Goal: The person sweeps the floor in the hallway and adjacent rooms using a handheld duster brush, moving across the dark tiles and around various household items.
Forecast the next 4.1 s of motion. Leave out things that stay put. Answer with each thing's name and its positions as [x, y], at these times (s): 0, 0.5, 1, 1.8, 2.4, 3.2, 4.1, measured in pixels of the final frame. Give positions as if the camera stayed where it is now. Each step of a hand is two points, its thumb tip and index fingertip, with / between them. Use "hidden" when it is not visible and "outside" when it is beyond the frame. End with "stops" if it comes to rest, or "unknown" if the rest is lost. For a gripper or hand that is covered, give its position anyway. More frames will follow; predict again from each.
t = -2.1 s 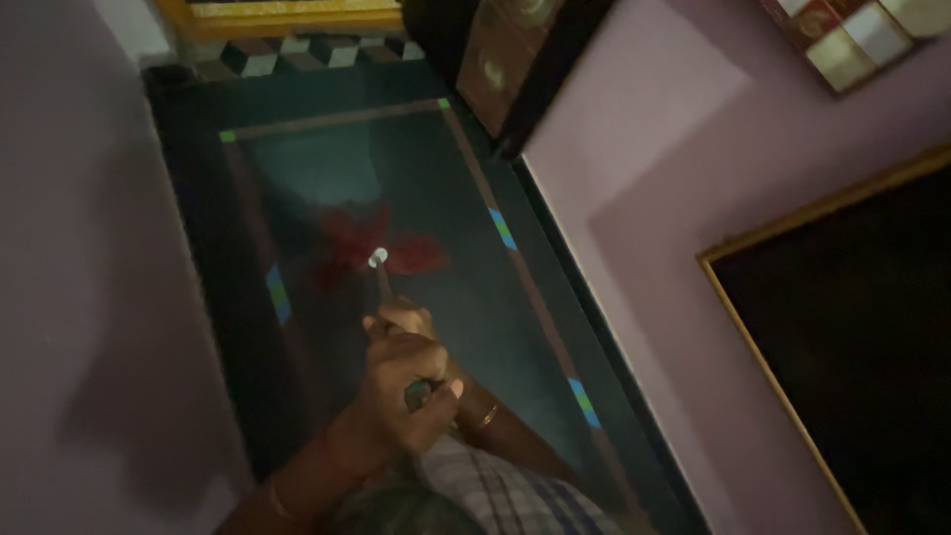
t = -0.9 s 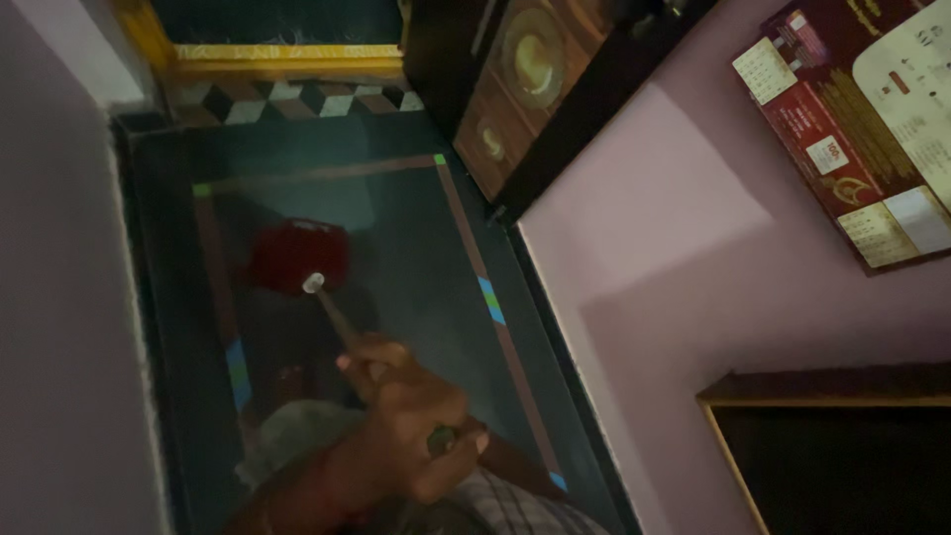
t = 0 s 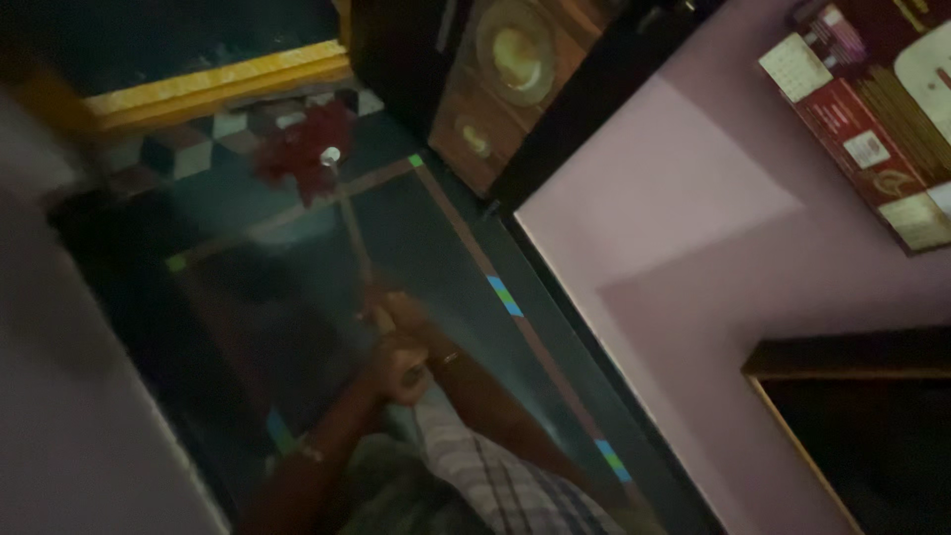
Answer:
red mop with wooden handle: [340, 193] [363, 257] [565, 497] outside outside [673, 509] outside
left hand: [427, 375]/[417, 366] [404, 413]/[396, 417] outside outside outside outside outside
right hand: [361, 312]/[359, 309] [324, 335]/[341, 333] [446, 477]/[448, 458] outside [611, 495]/[599, 519] [549, 463]/[547, 458] outside

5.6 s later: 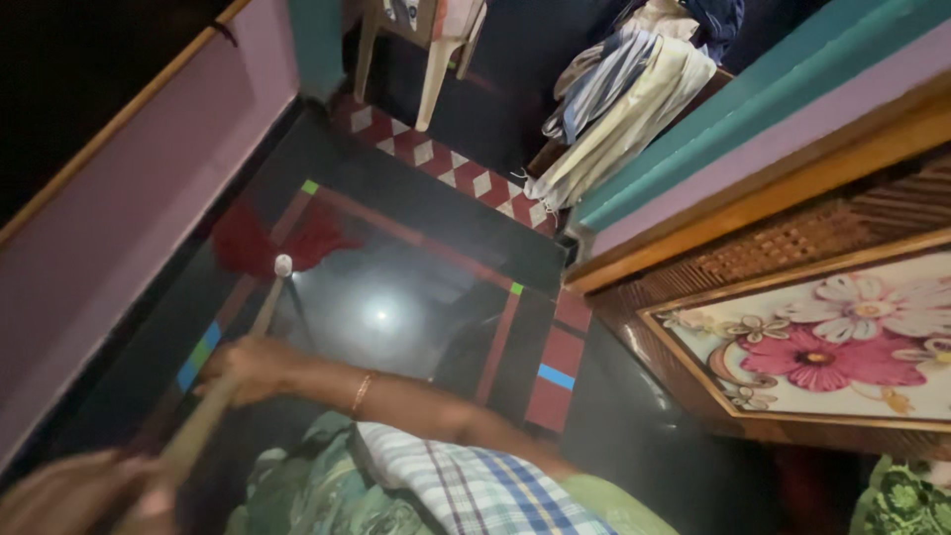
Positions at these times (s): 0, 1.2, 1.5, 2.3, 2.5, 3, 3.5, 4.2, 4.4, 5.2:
red mop with wooden handle: [273, 294] [516, 238] [507, 260] [365, 70] [375, 106] [487, 202] [587, 336] [581, 340] [559, 249] [411, 185]
left hand: [182, 463]/[165, 450] [410, 134]/[415, 150] [411, 147]/[412, 169] [337, 97]/[349, 91] [299, 76]/[305, 69] [362, 126]/[358, 113] [497, 216]/[507, 199] [504, 185]/[502, 224] [457, 129]/[470, 174] [280, 80]/[289, 58]
right hand: [209, 400]/[209, 385] [435, 250]/[444, 253] [442, 258]/[449, 260] [314, 166]/[325, 156] [304, 173]/[317, 169] [397, 224]/[399, 219] [500, 315]/[506, 318] [505, 297]/[503, 317] [478, 239]/[479, 259] [335, 194]/[349, 204]

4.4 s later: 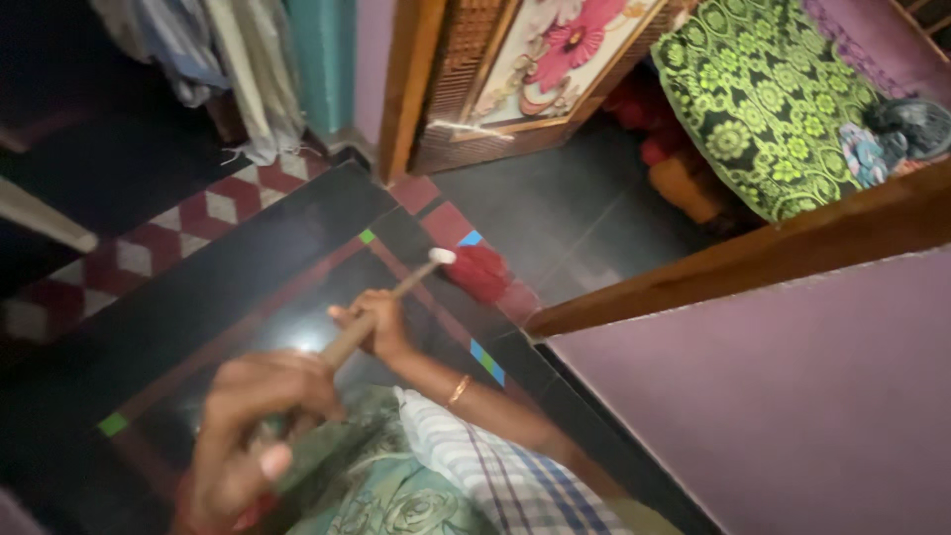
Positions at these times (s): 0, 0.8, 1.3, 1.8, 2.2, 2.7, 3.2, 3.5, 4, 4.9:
red mop with wooden handle: [418, 275] [250, 407] [484, 517] outside outside outside outside outside outside outside
left hand: [286, 458]/[330, 415] outside outside outside outside [115, 466]/[102, 459] [28, 365]/outside [119, 262]/[87, 269] outside outside
right hand: [333, 314]/[356, 322] [191, 475]/[214, 457] [414, 483]/[418, 475] [433, 512]/[438, 508] [200, 511]/[222, 514] [1, 480]/[32, 460] [46, 349]/[64, 339] [70, 265]/[91, 256] outside outside

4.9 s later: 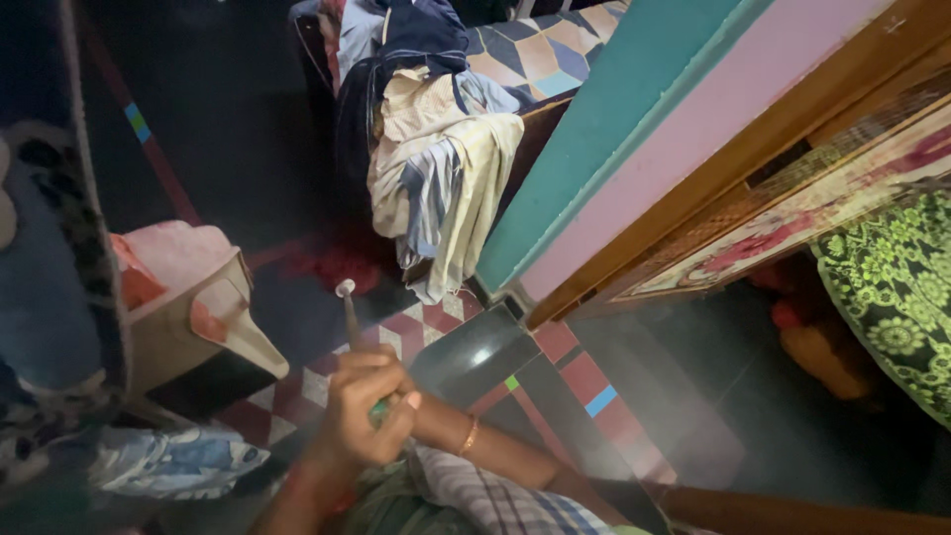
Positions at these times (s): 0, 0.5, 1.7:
red mop with wooden handle: [349, 306] [338, 267] [440, 468]
left hand: [410, 398]/[394, 399] [400, 382]/[395, 381] outside
right hand: [347, 413]/[351, 400] [332, 377]/[334, 365] [422, 500]/[409, 488]

